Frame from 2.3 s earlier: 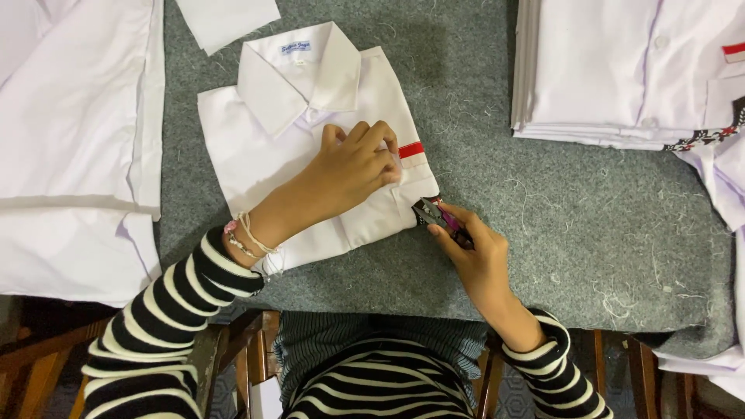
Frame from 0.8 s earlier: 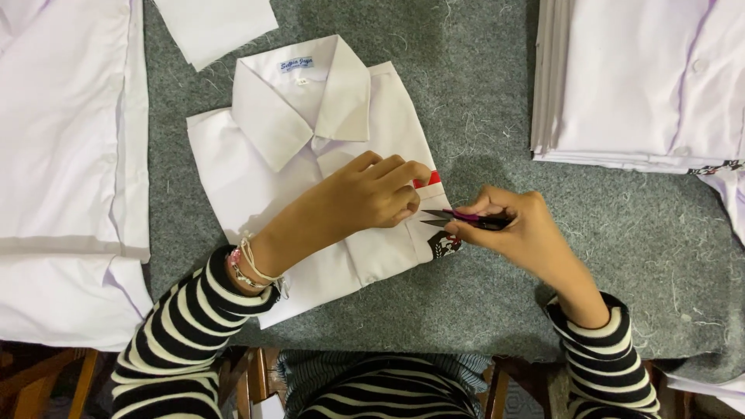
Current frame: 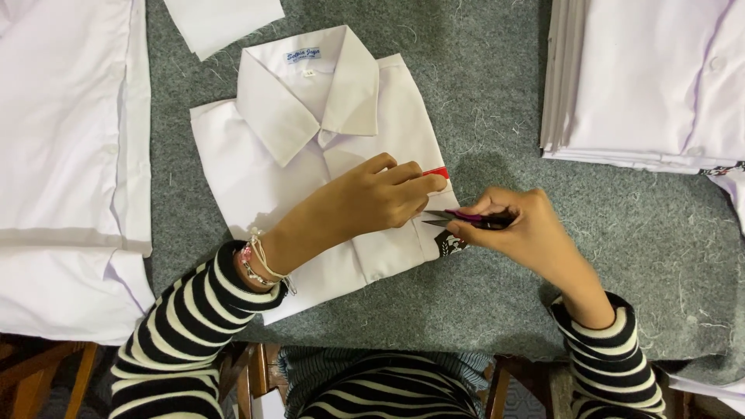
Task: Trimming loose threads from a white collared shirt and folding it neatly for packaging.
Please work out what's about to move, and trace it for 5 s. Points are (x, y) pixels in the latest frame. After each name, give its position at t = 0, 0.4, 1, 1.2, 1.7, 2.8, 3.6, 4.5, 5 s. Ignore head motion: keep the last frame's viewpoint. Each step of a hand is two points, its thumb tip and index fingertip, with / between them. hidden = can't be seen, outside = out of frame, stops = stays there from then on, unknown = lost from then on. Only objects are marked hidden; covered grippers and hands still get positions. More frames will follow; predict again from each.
black and purple thread snips: (469, 219) (468, 220) (466, 220) (465, 219) (462, 219) (526, 182) (528, 176) (552, 209) (552, 209)
left hand: (427, 185)/(408, 198) (418, 181)/(402, 200) (428, 187)/(423, 201) (428, 188)/(429, 197) (426, 189)/(430, 198) (431, 203)/(416, 202) (315, 315)/(312, 306) (222, 254)/(215, 259) (309, 238)/(314, 229)
right hand: (453, 232)/(467, 226) (451, 231)/(470, 227) (451, 234)/(467, 226) (448, 231)/(462, 225) (442, 228)/(459, 224) (493, 186)/(509, 175) (499, 174)/(521, 150) (428, 166)/(431, 163) (436, 186)/(424, 169)

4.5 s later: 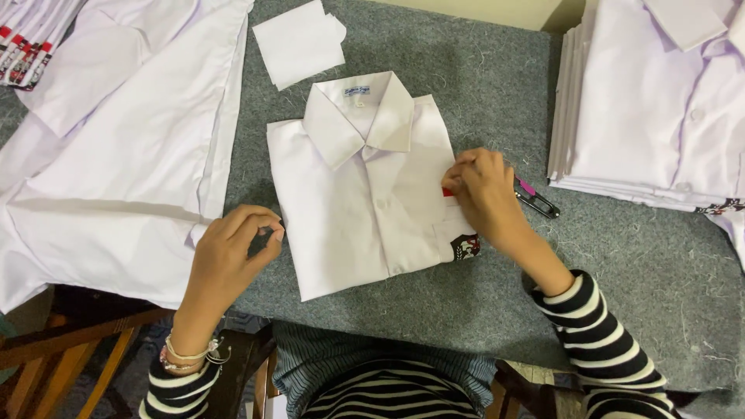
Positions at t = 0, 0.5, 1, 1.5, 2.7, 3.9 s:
folded white collared shirt: (374, 190) (374, 190) (374, 190) (387, 206) (402, 231) (403, 227)
left hand: (280, 232)/(275, 234) (351, 222)/(355, 216) (285, 240)/(270, 208) (314, 252)/(299, 209) (329, 170)/(317, 144) (327, 157)/(308, 149)
right hand: (450, 183)/(452, 182) (455, 196)/(445, 182) (470, 187)/(469, 169) (467, 232)/(474, 188) (462, 170)/(459, 150) (475, 157)/(479, 136)

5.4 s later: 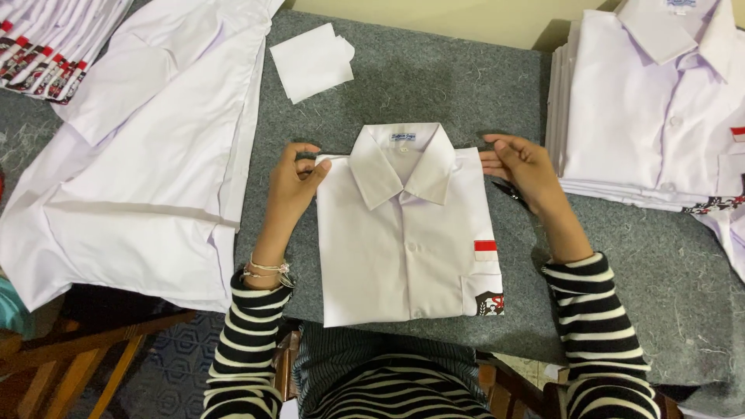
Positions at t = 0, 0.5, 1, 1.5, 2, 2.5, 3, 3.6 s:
left hand: (327, 161)/(315, 154) (327, 161)/(319, 156) (325, 157)/(315, 151) (384, 222)/(386, 190) (388, 243)/(392, 206) stops
right hand: (494, 145)/(484, 137) (499, 166)/(497, 148) (469, 161)/(479, 143) (448, 207)/(443, 206) (416, 271)/(409, 236) (436, 200)/(448, 175) (434, 204)/(434, 175) (439, 201)/(452, 209)

